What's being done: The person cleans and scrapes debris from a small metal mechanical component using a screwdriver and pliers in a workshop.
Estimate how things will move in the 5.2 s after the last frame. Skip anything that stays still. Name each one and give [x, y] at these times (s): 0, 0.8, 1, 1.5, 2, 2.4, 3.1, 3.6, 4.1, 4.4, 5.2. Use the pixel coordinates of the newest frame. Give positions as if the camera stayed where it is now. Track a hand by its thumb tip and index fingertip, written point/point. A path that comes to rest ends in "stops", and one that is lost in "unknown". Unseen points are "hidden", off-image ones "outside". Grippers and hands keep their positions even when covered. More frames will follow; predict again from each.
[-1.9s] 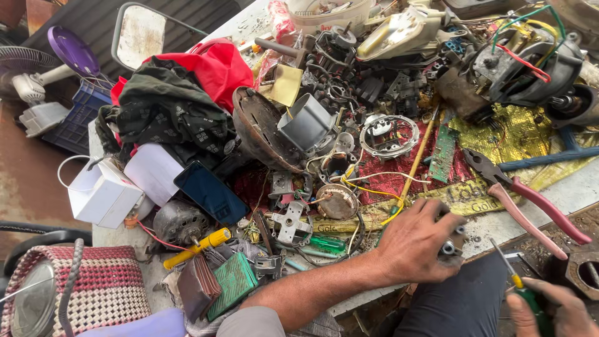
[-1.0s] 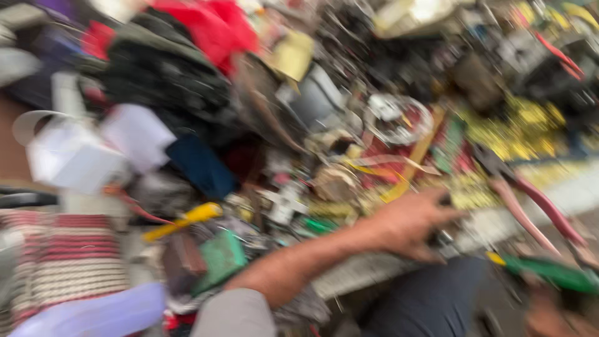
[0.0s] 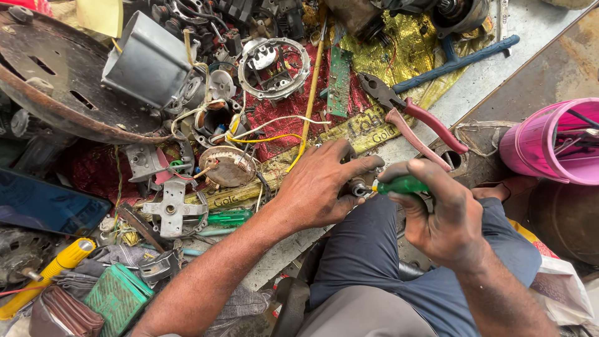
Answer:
green-handled screwdriver with yellow collar: [393, 186] [388, 183] [372, 202] [385, 238] [377, 238] [375, 235] [377, 231] [384, 214] [381, 193] [378, 190] [374, 212]
left hand: [360, 204]/[380, 160] [359, 206]/[380, 162] [357, 208]/[381, 164] [359, 208]/[373, 160] [360, 205]/[371, 158] [360, 202]/[372, 155] [356, 187]/[368, 142] [373, 194]/[386, 159] [373, 191]/[388, 158] [376, 197]/[395, 158] [377, 226]/[391, 208]
right hand: [393, 190]/[416, 163] [381, 191]/[401, 162] [379, 204]/[377, 188] [386, 255]/[403, 269] [374, 256]/[382, 274] [372, 253]/[379, 268] [368, 238]/[379, 250] [378, 221]/[383, 228] [379, 212]/[388, 221] [376, 201]/[382, 216] [370, 271]/[382, 233]

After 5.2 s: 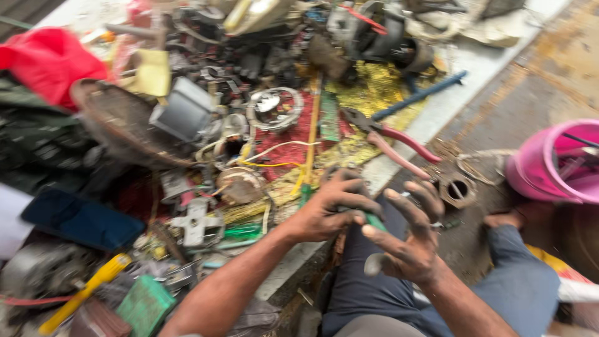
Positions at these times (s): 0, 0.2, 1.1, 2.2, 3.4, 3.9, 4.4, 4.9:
small round metal housing: hidden [352, 171] [344, 171] hidden [347, 195] [346, 198] [351, 192] [340, 169]
green-handled screwdriver with yellow collar: [367, 218] [374, 220] [368, 217] [370, 210] [360, 176] [360, 185] [386, 189] [433, 217]
red-handled pliers: [386, 139] [386, 139] [416, 252] [419, 228] [418, 182] [390, 164] [400, 166] [400, 166]
left hand: [369, 228]/[381, 215] [371, 227]/[382, 216] [362, 220]/[372, 206] [363, 211]/[374, 198] [353, 184]/[365, 173] [351, 184]/[358, 177] [351, 208]/[355, 177] [338, 173]/[344, 161]
right hand: [364, 262]/[369, 227] [431, 193]/[441, 164] [398, 263]/[416, 250] [410, 257]/[423, 245] [400, 204]/[420, 179] [368, 190]/[382, 150] [398, 192]/[410, 179] [455, 236]/[469, 234]

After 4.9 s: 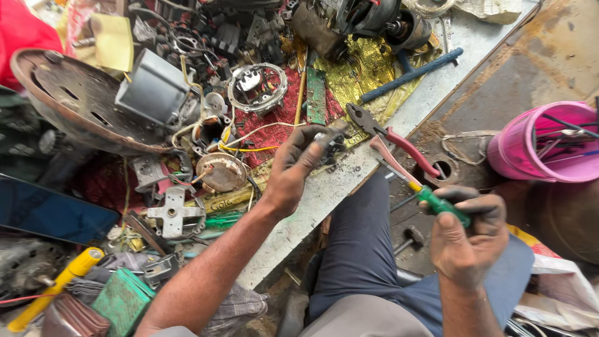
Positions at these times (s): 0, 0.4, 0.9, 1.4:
small round metal housing: [328, 145] [330, 144] [301, 136] [291, 136]
green-handled screwdriver with yellow collar: [426, 195] [404, 205] [386, 179] [353, 126]
left hand: [326, 150]/[331, 136] [306, 133]/[334, 124] [276, 129]/[304, 116] [259, 130]/[290, 119]
right hand: [448, 215]/[462, 211] [423, 218]/[425, 205] [400, 195]/[402, 185] [330, 177]/[337, 161]

